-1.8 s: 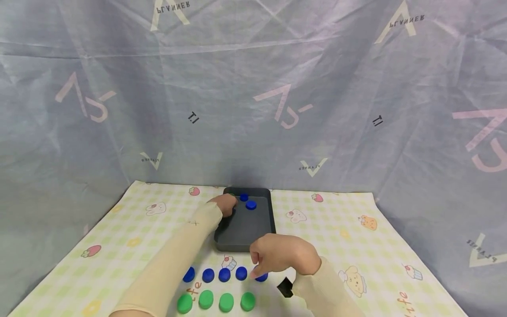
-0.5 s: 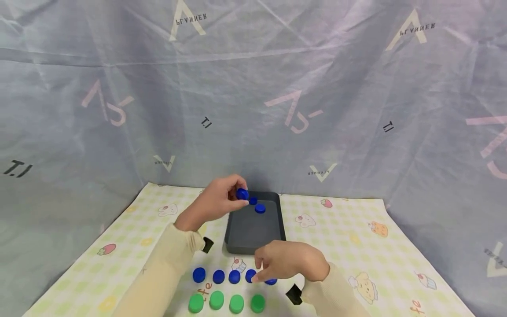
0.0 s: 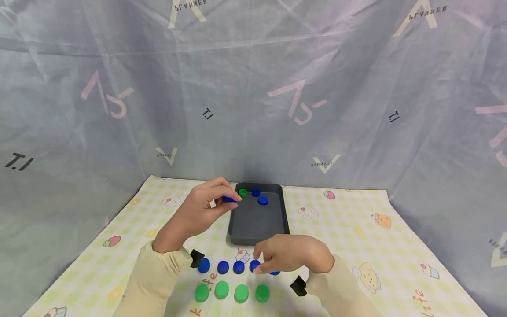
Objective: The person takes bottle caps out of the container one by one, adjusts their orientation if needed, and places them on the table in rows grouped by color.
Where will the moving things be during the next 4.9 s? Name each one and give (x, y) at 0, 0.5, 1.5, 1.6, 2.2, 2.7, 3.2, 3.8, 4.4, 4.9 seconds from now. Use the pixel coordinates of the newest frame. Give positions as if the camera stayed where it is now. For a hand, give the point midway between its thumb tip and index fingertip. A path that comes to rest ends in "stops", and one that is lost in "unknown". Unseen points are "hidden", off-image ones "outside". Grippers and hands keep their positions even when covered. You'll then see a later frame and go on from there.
small blue bottle cap: (230, 199) (233, 202) (251, 208) (252, 209) (278, 240) (293, 261) (294, 266) stops
left hand: (239, 206) (243, 206) (250, 208) (251, 209) (246, 201) (246, 202) (245, 203) (244, 190) (240, 194) (240, 200)
right hand: (257, 271) (255, 268) (252, 211) (251, 212) (278, 244) (293, 264) (291, 266) (286, 257) stops

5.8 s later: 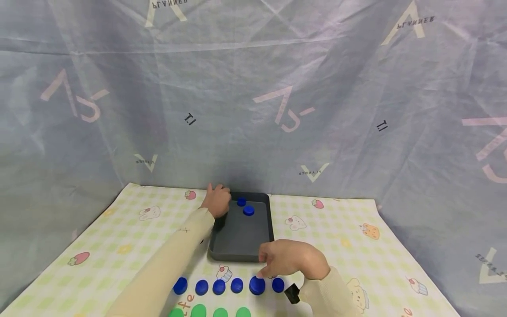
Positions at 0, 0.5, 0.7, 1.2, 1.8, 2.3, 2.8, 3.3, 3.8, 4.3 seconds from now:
green bottle cap: (223, 192) (218, 185) (208, 179) (186, 187) (200, 198) (215, 206) (234, 228) (260, 284) (263, 315) outside
left hand: (228, 204) (221, 189) (211, 186) (189, 192) (212, 203) (219, 210) (233, 223) (234, 223) (232, 227) (239, 225)
right hand: (260, 272) (255, 274) (252, 277) (246, 283) (239, 259) (239, 240) (233, 230) (260, 292) outside outside

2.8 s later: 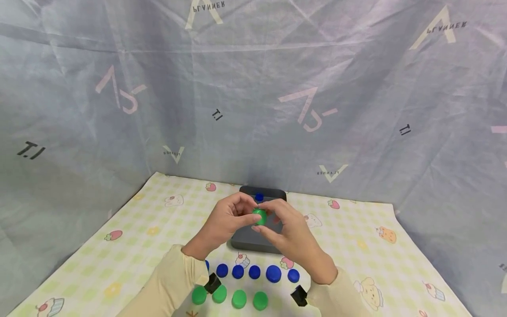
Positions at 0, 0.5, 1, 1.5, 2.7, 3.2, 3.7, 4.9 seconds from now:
green bottle cap: (259, 217) (279, 272) (280, 301) stops
large blue bottle cap: (267, 205) (267, 205) (267, 205) (267, 205) (270, 207) (268, 201) (265, 196) (254, 213)
left hand: (258, 213) (258, 213) (256, 217) (262, 216) (269, 210) (270, 211) (269, 197) (262, 211)
right hand: (258, 219) (279, 278) (282, 309) (285, 302) (288, 286) (287, 285) (289, 276) (272, 246)

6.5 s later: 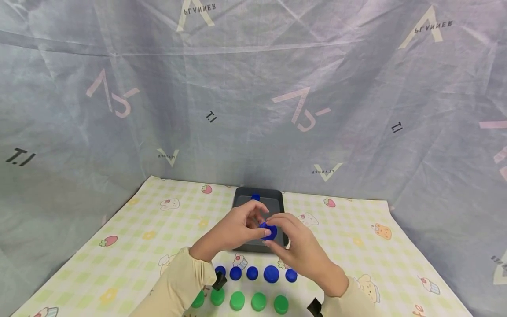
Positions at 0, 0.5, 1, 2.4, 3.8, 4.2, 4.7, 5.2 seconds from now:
large blue bottle cap: (269, 231) (300, 242) (304, 271) (308, 279) stops
small blue bottle cap: (256, 197) (256, 197) (256, 197) (256, 197) (257, 200) (256, 196) (254, 188) (252, 179)
left hand: (270, 223) (263, 217) (261, 218) (254, 181) (257, 202) (255, 206) (257, 198) (255, 181)
right hand: (267, 234) (298, 247) (304, 273) (302, 270) (297, 268) (296, 268) stops

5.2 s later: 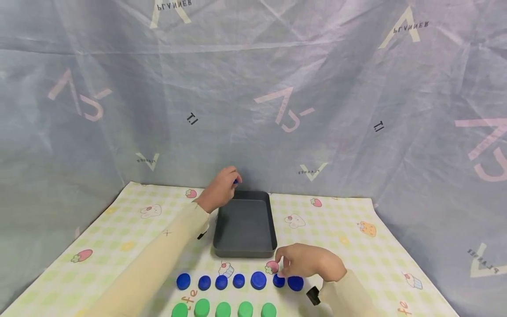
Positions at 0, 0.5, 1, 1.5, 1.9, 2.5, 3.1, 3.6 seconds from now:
small blue bottle cap: (236, 182) (221, 188) (233, 233) (230, 234) (237, 242) (249, 242) (252, 243) (255, 241)
left hand: (239, 184) (226, 193) (238, 240) (239, 242) (249, 249) (251, 244) (249, 243) (251, 240)
right hand: (279, 273) (273, 268) (260, 247) (256, 246) (251, 248) (250, 245) (248, 246) (249, 241)

